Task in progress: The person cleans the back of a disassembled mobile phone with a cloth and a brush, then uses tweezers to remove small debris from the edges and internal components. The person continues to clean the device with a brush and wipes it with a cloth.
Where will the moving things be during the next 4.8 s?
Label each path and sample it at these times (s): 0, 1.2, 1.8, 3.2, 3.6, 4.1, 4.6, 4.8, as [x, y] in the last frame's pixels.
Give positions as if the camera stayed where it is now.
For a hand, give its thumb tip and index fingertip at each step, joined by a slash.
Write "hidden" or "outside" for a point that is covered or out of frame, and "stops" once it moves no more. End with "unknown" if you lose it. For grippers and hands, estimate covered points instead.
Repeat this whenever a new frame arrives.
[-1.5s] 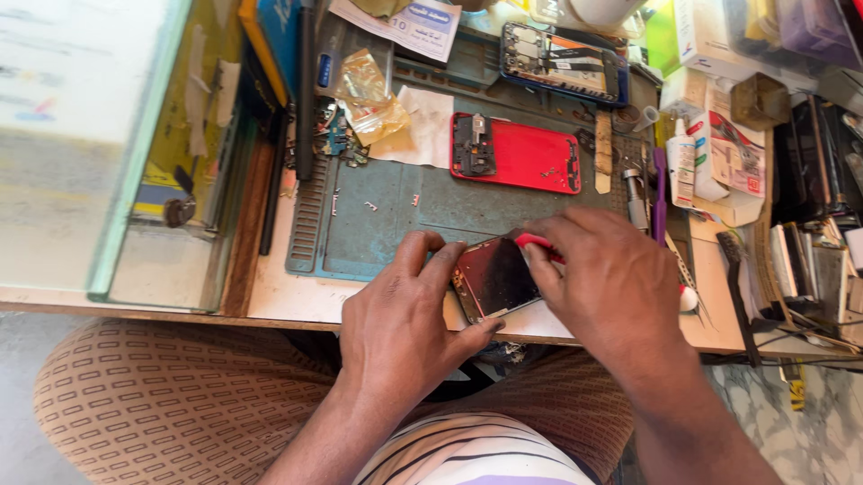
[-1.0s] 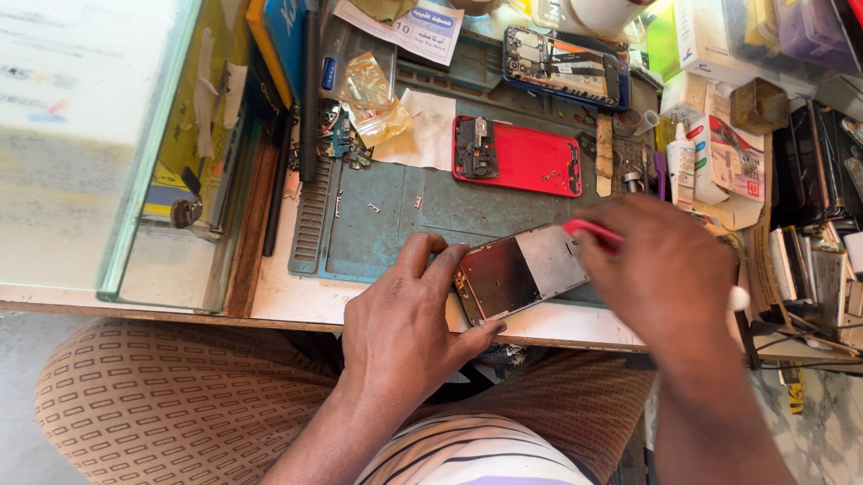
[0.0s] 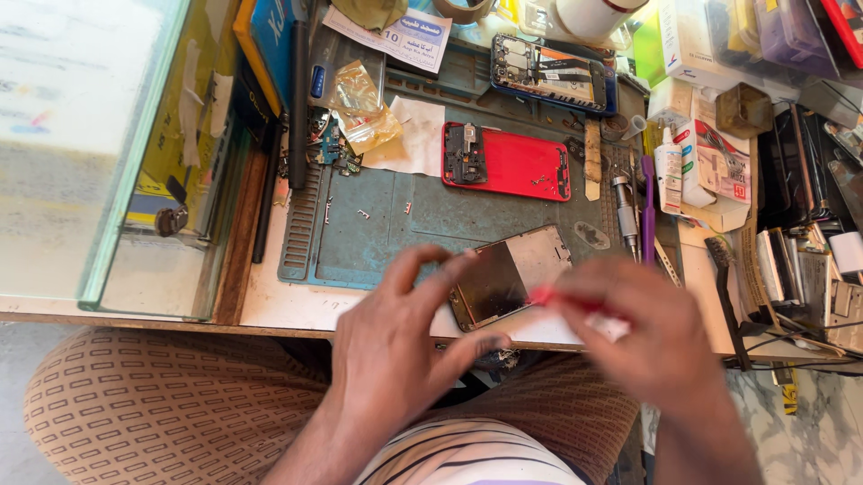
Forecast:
red utility knife: [583, 304] [549, 254] [493, 280] [501, 275] [502, 274] [562, 248] [605, 242] [612, 235]
left hand: [500, 345]/[464, 259] [465, 349]/[429, 252] [472, 344]/[427, 263] [467, 345]/[428, 264] [480, 342]/[434, 256] stops
right hand: [555, 306]/[547, 285] [552, 266]/[538, 217] [464, 276]/[468, 255] [474, 271]/[487, 259] [472, 269]/[485, 254] [535, 242]/[549, 235] [578, 236]/[586, 226] [597, 226]/[610, 214]

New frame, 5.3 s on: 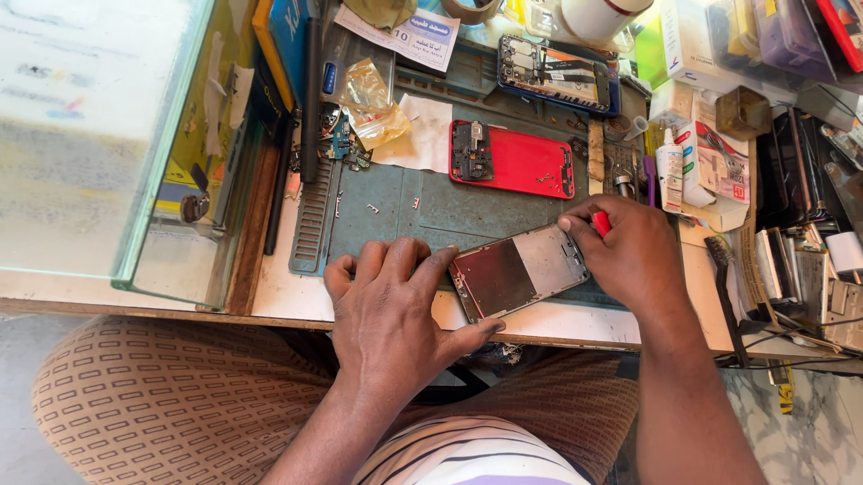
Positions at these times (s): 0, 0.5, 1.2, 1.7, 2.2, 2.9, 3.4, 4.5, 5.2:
red utility knife: [601, 224] [605, 262] [572, 256] [590, 252] [588, 252] [467, 281] [545, 277] [532, 276] [516, 282]
left hand: [496, 333]/[447, 255] [482, 343]/[445, 244] [488, 341]/[449, 256] [487, 344]/[450, 258] [491, 347]/[450, 261] [474, 339]/[448, 259] [486, 344]/[446, 261] stops
right hand: [563, 223]/[570, 218] [567, 265]/[592, 253] [544, 255]/[550, 233] [570, 248]/[578, 230] [566, 251]/[573, 233] [471, 292]/[470, 267] [519, 273]/[521, 249] [510, 274]/[512, 250] [492, 280]/[489, 256]

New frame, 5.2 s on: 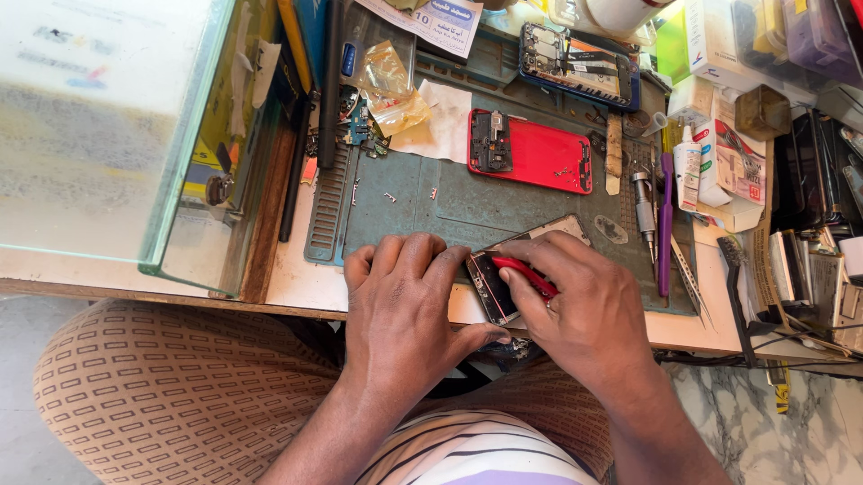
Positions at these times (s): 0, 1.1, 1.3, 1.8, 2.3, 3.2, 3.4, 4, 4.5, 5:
red utility knife: [534, 278] [554, 254] [553, 268] [486, 275] [515, 280] [549, 270] [549, 266] [547, 271] [493, 294] [559, 288]
left hand: [500, 343]/[463, 248] [499, 339]/[479, 215] [502, 347]/[449, 244] [482, 341]/[451, 258] [491, 342]/[448, 254] [485, 345]/[447, 261] [486, 344]/[447, 261] [483, 344]/[445, 263] [488, 345]/[447, 252] [487, 341]/[448, 253]
right hand: [509, 274]/[507, 249] [537, 252]/[543, 227] [524, 268]/[524, 241] [486, 289]/[485, 261] [495, 279]/[487, 258] [495, 284]/[473, 262] [503, 288]/[479, 270] [499, 287]/[477, 267] [514, 309]/[493, 293] [513, 313]/[492, 295]

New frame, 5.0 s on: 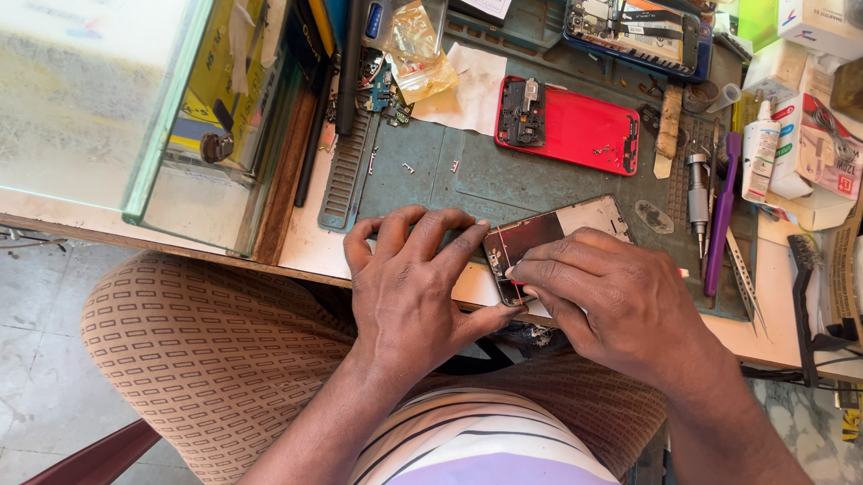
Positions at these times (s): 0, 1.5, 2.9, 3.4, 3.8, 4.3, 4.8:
black and silver phone frame: [553, 240] [553, 240] [553, 240] [553, 240] [568, 253] stops
red utility knife: [593, 272] [595, 278] [613, 183] [618, 276] [698, 231] [704, 256] [704, 256]
purple toothbrush: [721, 216] [721, 216] [721, 216] [721, 216] [721, 216] [719, 216] [667, 267]
right hand: [541, 295]/[519, 274] [545, 300]/[520, 277] [563, 288]/[516, 286] [607, 282]/[592, 262] [644, 234]/[656, 198] [705, 239]/[721, 236] [679, 304]/[676, 274]

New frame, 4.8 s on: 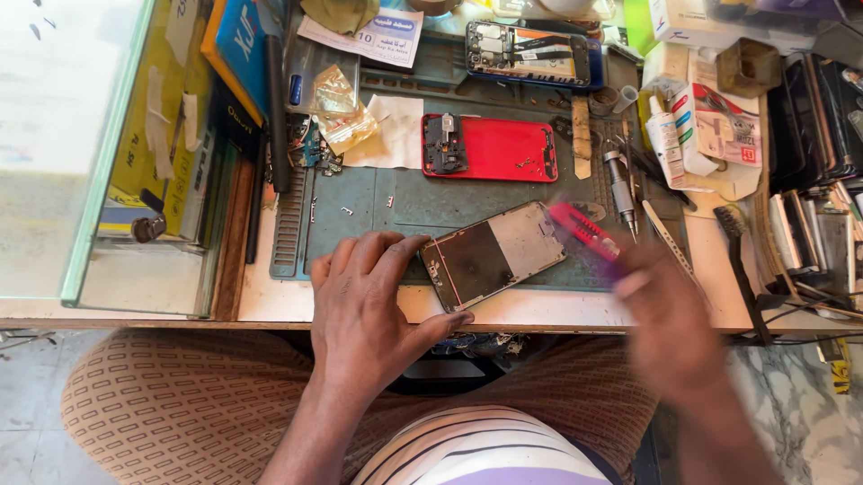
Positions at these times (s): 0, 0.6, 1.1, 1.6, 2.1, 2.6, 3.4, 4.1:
black and silver phone frame: [492, 256] [492, 256] [492, 256] [492, 256] [492, 256] [506, 253] [513, 251] [517, 264]
purple toothbrush: [596, 251] [607, 278] [512, 282] [500, 274] [497, 258] [525, 226] [539, 256] [581, 250]
left hand: [460, 323]/[419, 237] [467, 324]/[425, 240] [462, 326]/[425, 238] [458, 325]/[422, 239] [463, 328]/[422, 243] [476, 319]/[424, 228] [490, 315]/[439, 215] [483, 322]/[454, 249]
right hand: [622, 283]/[613, 254] [601, 303]/[598, 284] [544, 298]/[532, 275] [530, 287]/[514, 267] [524, 276]/[512, 256] [546, 249]/[536, 228] [576, 262]/[578, 244] [608, 261]/[613, 241]

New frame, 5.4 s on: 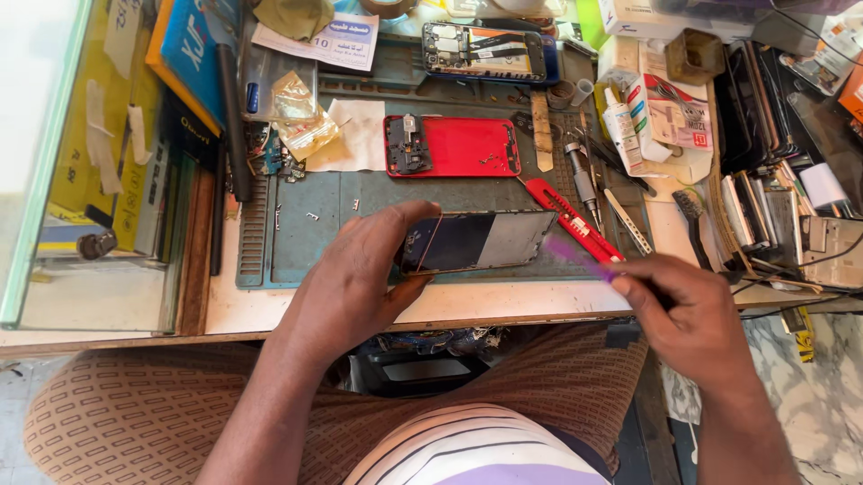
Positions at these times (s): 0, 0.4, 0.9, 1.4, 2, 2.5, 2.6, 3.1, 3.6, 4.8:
black and silver phone frame: [477, 242] [467, 240] [464, 247] [458, 243] [430, 269] [424, 286] [415, 275] [323, 200] [319, 186] [291, 176]
purple toothbrush: [604, 272] [566, 295] [571, 286] [599, 241] hidden hidden hidden [622, 178] stops
olive green cloth: [293, 16] [293, 16] [293, 16] [293, 16] [293, 16] [293, 16] outside [526, 53] [529, 221] [375, 214]
left hand: [425, 281]/[432, 207] [435, 282]/[417, 197] [442, 293]/[414, 208] [438, 297]/[402, 213] [401, 326]/[370, 232] [384, 349]/[349, 245] [376, 342]/[332, 236] [307, 282]/[201, 214] [308, 273]/[196, 216] [293, 271]/[172, 217]
right hand: [609, 285]/[603, 270] [585, 305]/[577, 294] [580, 301]/[579, 309] [616, 264]/[618, 249] [573, 142]/[589, 120] [334, 37]/[327, 21] [309, 22]/[302, 2] [600, 37]/[611, 25] [524, 244]/[529, 208] [374, 224]/[374, 209]

